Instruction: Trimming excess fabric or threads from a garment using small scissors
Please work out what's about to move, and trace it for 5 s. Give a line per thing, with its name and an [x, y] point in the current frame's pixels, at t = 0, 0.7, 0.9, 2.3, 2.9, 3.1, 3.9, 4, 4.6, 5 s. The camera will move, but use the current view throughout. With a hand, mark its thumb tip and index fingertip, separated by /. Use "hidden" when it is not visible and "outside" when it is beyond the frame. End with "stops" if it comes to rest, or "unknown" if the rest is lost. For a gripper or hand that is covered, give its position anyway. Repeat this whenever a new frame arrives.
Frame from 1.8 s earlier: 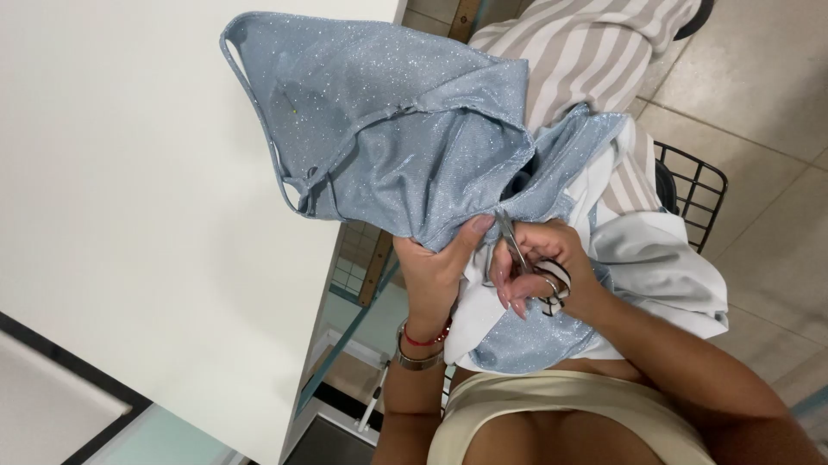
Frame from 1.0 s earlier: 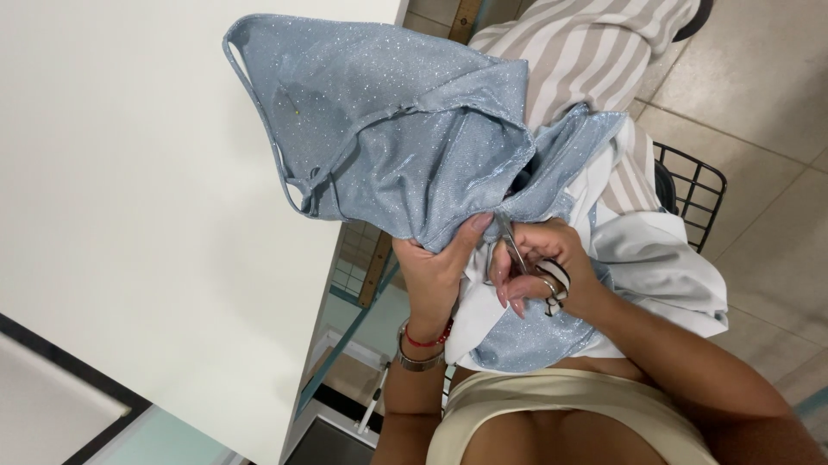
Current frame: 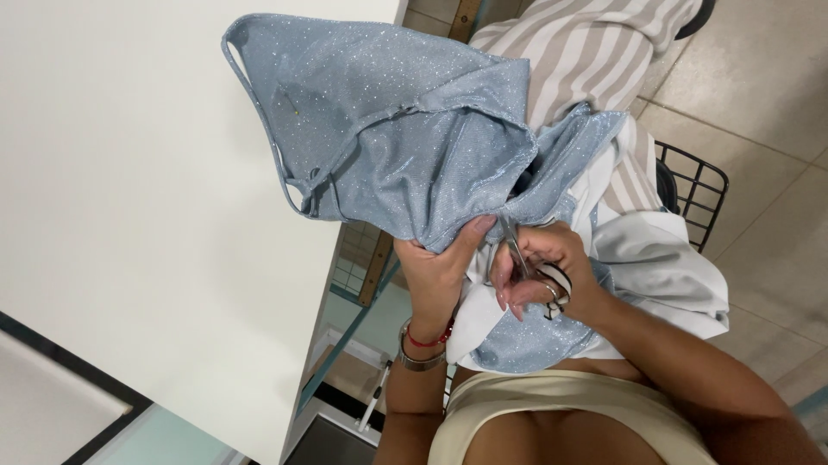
small metal scissors: [525, 269] [525, 266] [528, 264] [524, 267] [521, 267] [518, 266] [560, 269] [579, 258] [586, 206] [580, 222]
left hand: [494, 226]/[439, 180] [492, 229]/[441, 187] [492, 229]/[441, 188] [496, 231]/[450, 190] [491, 225]/[446, 185] [491, 226]/[448, 187] [491, 231]/[441, 191] [490, 235]/[447, 194] [477, 216]/[441, 176] [497, 234]/[442, 164]
right hand: [500, 302]/[503, 286] [503, 294]/[502, 281] [511, 293]/[504, 275] [505, 300]/[500, 277] [500, 296]/[497, 272] [487, 296]/[491, 272] [504, 266]/[520, 251] [526, 241]/[539, 229] [529, 210]/[544, 182] [523, 223]/[530, 193]

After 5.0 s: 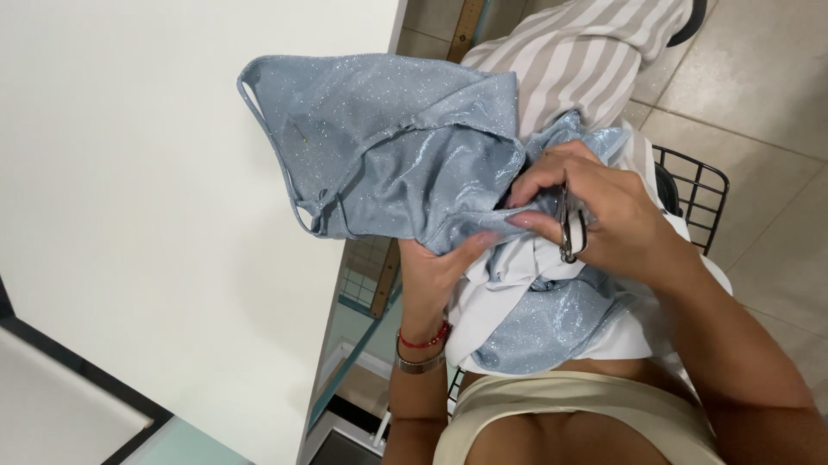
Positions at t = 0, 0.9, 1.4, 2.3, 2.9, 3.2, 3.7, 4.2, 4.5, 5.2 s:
small metal scissors: [567, 222] [560, 270] [534, 270] [535, 270] [533, 265] [531, 266] [530, 265] [527, 263] stops
left hand: [491, 237]/[437, 174] [486, 231]/[445, 189] [490, 232]/[462, 193] [490, 233]/[455, 193] [488, 235]/[468, 205] [483, 235]/[456, 194] [486, 220]/[447, 173] [490, 221]/[445, 177] stops
right hand: [513, 225]/[517, 197] [537, 318]/[518, 252] [517, 320]/[494, 256] [517, 310]/[494, 256] [518, 304]/[489, 252] [515, 307]/[493, 252] [507, 304]/[492, 252] [501, 303]/[493, 253] [502, 295]/[493, 248] [497, 287]/[495, 253]

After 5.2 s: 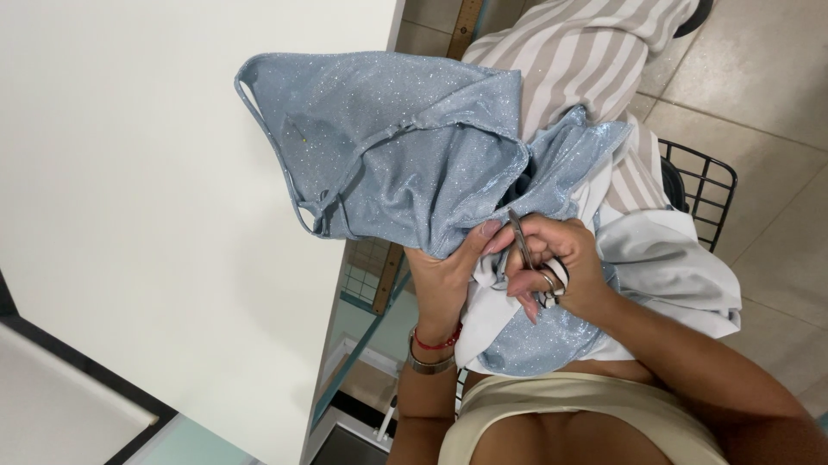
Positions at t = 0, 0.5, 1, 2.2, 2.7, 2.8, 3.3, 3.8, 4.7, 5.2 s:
small metal scissors: [529, 262] [568, 222] [574, 192] [537, 273] [538, 273] [538, 273] [544, 268] [537, 275] stops
right hand: [501, 290]/[498, 255] [510, 224]/[527, 182] [518, 168]/[535, 161] [515, 309]/[494, 246] [513, 307]/[492, 247] [512, 306]/[493, 248] [520, 304]/[501, 240] [509, 310]/[493, 252] [511, 309]/[492, 251] [509, 301]/[492, 246]

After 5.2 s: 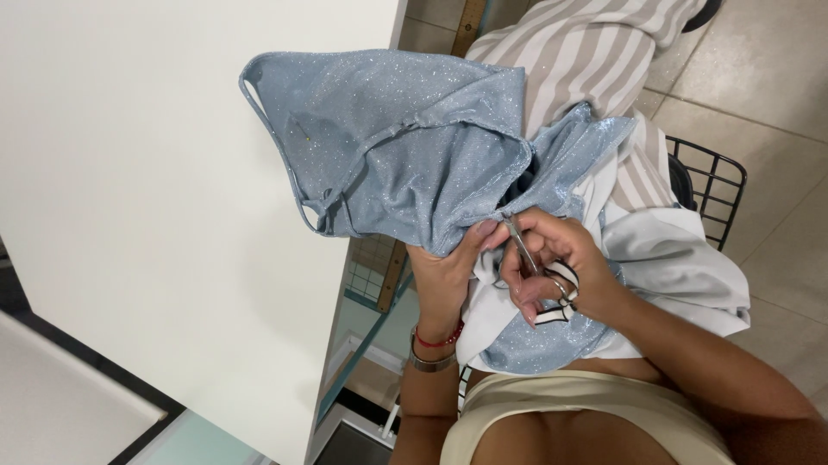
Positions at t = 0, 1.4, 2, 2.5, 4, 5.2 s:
sparkly light blue garment with white lining: [474, 189] [473, 190] [472, 192] [472, 190] [472, 197] [475, 206]
small metal scissors: [537, 271] [625, 243] [547, 187] [561, 236] [556, 263] [566, 202]
left hand: [497, 227]/[452, 189] [490, 223]/[452, 183] [493, 224]/[451, 183] [487, 222]/[450, 177] [463, 237]/[439, 202] [502, 254]/[470, 197]
right hand: [512, 299]/[494, 244] [572, 235]/[583, 231] [489, 154]/[493, 144] [501, 226]/[518, 202] [516, 238]/[514, 235] [511, 179]/[520, 152]

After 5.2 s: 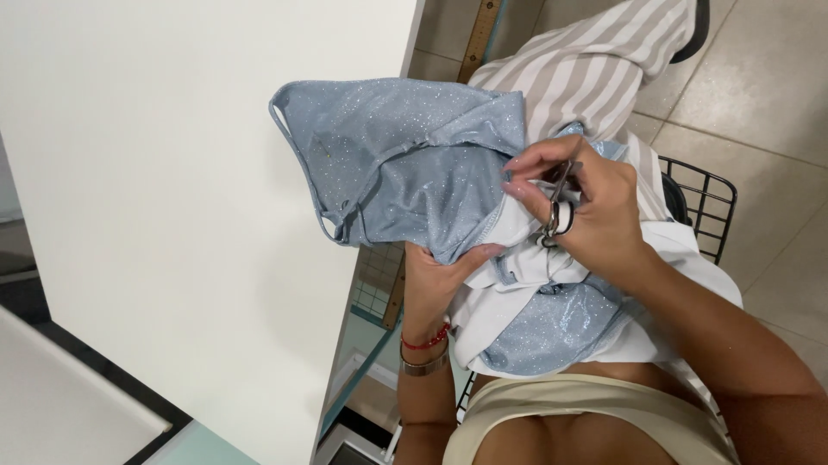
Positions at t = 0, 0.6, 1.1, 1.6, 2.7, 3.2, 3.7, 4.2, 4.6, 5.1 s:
sparkly light blue garment with white lining: [476, 211] [478, 209] [480, 208] [479, 210] [511, 206] [511, 219] [514, 220] [520, 214] [521, 216] [537, 220]
small metal scissors: [558, 205] [552, 277] [568, 289] [557, 255] [583, 328] [602, 278] [607, 287] [610, 273] [611, 279] [621, 268]
left hand: [502, 256]/[472, 204] [469, 261]/[438, 263] [496, 246]/[469, 211] [410, 245]/[409, 236] [487, 217]/[481, 227] [548, 309]/[519, 301] [535, 285]/[515, 292] [532, 285]/[520, 287] [544, 290]/[530, 293] [558, 301]/[549, 302]
right hand: [508, 185]/[516, 161] [512, 261]/[499, 247] [521, 298]/[523, 260] [530, 260]/[534, 231] [544, 307]/[556, 301] [568, 266]/[586, 256] [566, 267]/[596, 246] [563, 260]/[589, 243] [568, 263]/[589, 244] [571, 261]/[590, 236]

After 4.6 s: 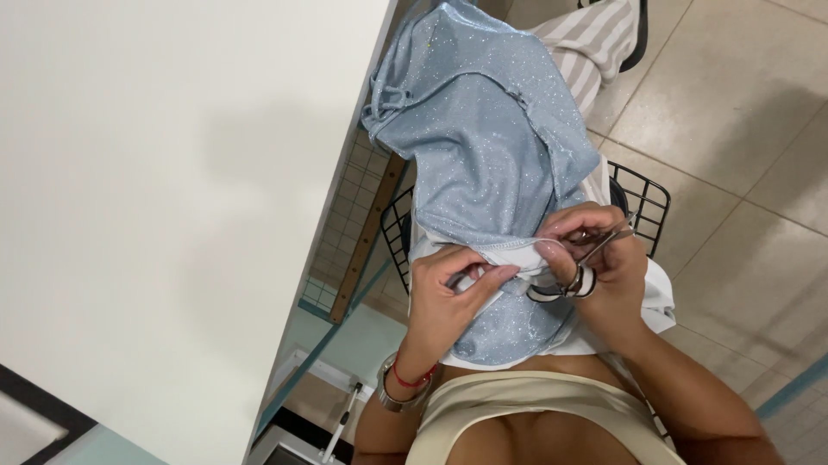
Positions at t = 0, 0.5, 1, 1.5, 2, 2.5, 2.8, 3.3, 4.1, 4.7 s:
sparkly light blue garment with white lining: [498, 195] [514, 200] [530, 197] [546, 204] [547, 203] [549, 203] [548, 203] [549, 205] stops
small metal scissors: [581, 262] [590, 253] [572, 251] [590, 332] [590, 311] [589, 309] [590, 308] [629, 276] [628, 277] [624, 259]
left hand: [518, 271]/[502, 275] [530, 283]/[522, 283] [564, 294]/[534, 301] [563, 273]/[538, 282] [562, 268]/[545, 282] [563, 269]/[538, 285] [566, 271]/[536, 287] [567, 276]/[536, 289] [577, 283]/[551, 280] [582, 287]/[537, 293]
right hand: [541, 245]/[561, 228] [543, 244]/[562, 220] [536, 250]/[534, 223] [559, 347]/[589, 332] [567, 317]/[607, 324] [564, 316]/[608, 321] [565, 307]/[607, 318] [581, 293]/[591, 256] [576, 273]/[581, 264] [578, 257]/[597, 214]

